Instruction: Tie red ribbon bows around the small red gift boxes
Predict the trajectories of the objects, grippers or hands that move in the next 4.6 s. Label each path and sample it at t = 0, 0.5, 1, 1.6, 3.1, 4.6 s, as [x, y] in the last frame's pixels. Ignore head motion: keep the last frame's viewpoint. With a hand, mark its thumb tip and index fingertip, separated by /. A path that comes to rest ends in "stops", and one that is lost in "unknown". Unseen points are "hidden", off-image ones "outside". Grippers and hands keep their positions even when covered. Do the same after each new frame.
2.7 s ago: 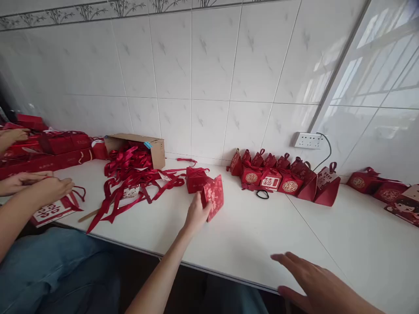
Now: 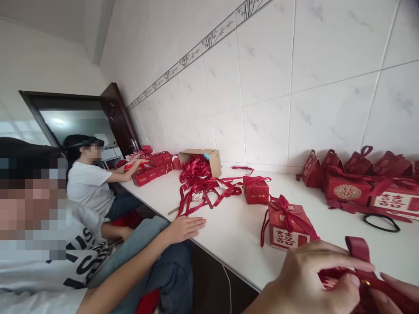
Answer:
red printed gift pouch with strap: [367, 288] [346, 284] outside outside outside hidden
left hand: [360, 280]/[383, 267] [213, 238]/[222, 241] outside/[395, 309] outside/[370, 312] outside unknown

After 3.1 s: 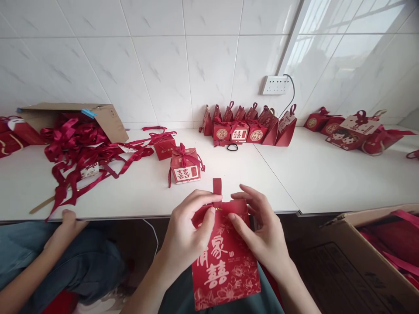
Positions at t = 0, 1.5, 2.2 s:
red printed gift pouch with strap: [223, 253] [262, 208] hidden
left hand: [212, 208]/[224, 201] [261, 235]/[257, 203] [259, 209]/[263, 192]
right hand: [232, 215]/[235, 192] [281, 202]/[265, 202] unknown

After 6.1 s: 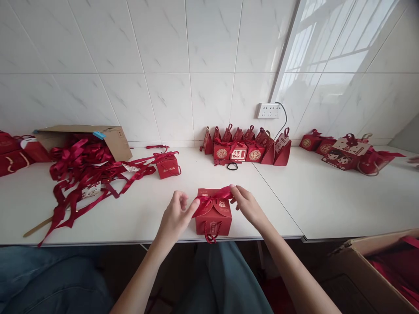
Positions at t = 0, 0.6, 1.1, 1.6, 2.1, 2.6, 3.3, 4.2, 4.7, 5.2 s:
small red gift box with cord handles: [213, 214] [214, 209] [216, 214] [221, 214] [218, 216] [218, 219] [220, 219] [222, 216] stops
red satin ribbon: [213, 199] [213, 190] [214, 195] [224, 203] [218, 206] [218, 208] [219, 206] [230, 193] [227, 190] [236, 181]
left hand: [197, 199]/[189, 203] [141, 195]/[134, 203] [162, 141]/[164, 151] [215, 197]/[216, 198] [212, 199]/[215, 201] [208, 196]/[210, 200] [210, 195]/[210, 199] [210, 196]/[214, 196] [201, 169]/[198, 174] [182, 172]/[180, 154]
right hand: [229, 185]/[225, 193] [274, 172]/[277, 179] [262, 135]/[254, 138] [220, 190]/[213, 193] [221, 199]/[221, 200] [221, 198]/[218, 198] [223, 202]/[224, 201] [261, 160]/[256, 167] [269, 149]/[264, 161] [269, 143]/[267, 145]

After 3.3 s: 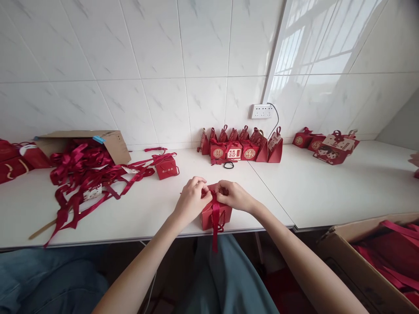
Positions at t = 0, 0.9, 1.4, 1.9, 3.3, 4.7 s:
red satin ribbon: [215, 201] [224, 187] [221, 185] [228, 176] [216, 140] [211, 157]
left hand: [207, 192]/[207, 195] [206, 193]/[211, 192] [197, 167]/[195, 172] [179, 170]/[177, 154] [207, 140]/[205, 144] [212, 152]/[212, 158]
right hand: [218, 197]/[219, 196] [249, 156]/[245, 162] [255, 146]/[252, 157] [255, 141]/[255, 142] [222, 141]/[223, 140] [214, 165]/[219, 156]

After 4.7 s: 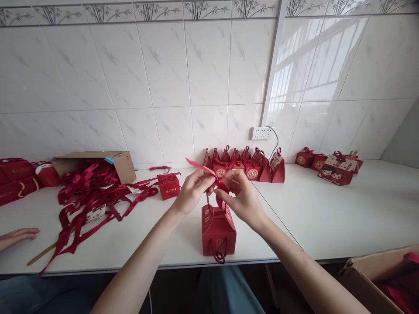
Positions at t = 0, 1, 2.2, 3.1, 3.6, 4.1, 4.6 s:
red satin ribbon: [215, 181] [220, 177] [221, 220] [219, 222] [215, 219] [216, 214] [214, 214]
left hand: [216, 177]/[216, 182] [208, 177]/[206, 181] [208, 220]/[201, 233] [200, 229]/[188, 238] [203, 222]/[204, 224] [207, 219]/[209, 226] [208, 212]/[206, 220]
right hand: [218, 189]/[223, 180] [235, 168]/[241, 160] [231, 216]/[232, 231] [239, 221]/[243, 227] [218, 212]/[217, 216] [220, 211]/[224, 208] [219, 212]/[217, 213]

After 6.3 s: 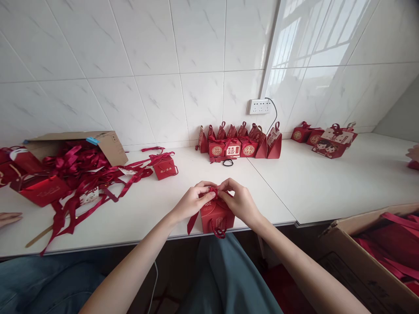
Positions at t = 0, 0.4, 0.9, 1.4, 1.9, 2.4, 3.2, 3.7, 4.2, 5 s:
red satin ribbon: [213, 194] [216, 197] [216, 196] [215, 196] [214, 197] [213, 198] [214, 200] [213, 202] [209, 202] [219, 202]
left hand: [216, 191]/[219, 199] [215, 193]/[216, 204] [213, 189]/[218, 199] [212, 190]/[219, 198] [208, 192]/[209, 201] [200, 196]/[202, 200] [199, 202]/[199, 210] [199, 203]/[199, 203] [200, 205]/[209, 207] [202, 206]/[218, 202]
right hand: [219, 190]/[219, 192] [224, 197]/[221, 200] [220, 198]/[215, 201] [217, 201]/[218, 203] [223, 198]/[219, 200] [237, 205]/[228, 208] [229, 197]/[237, 210] [216, 183]/[216, 185] [205, 197]/[203, 199] [232, 197]/[236, 205]

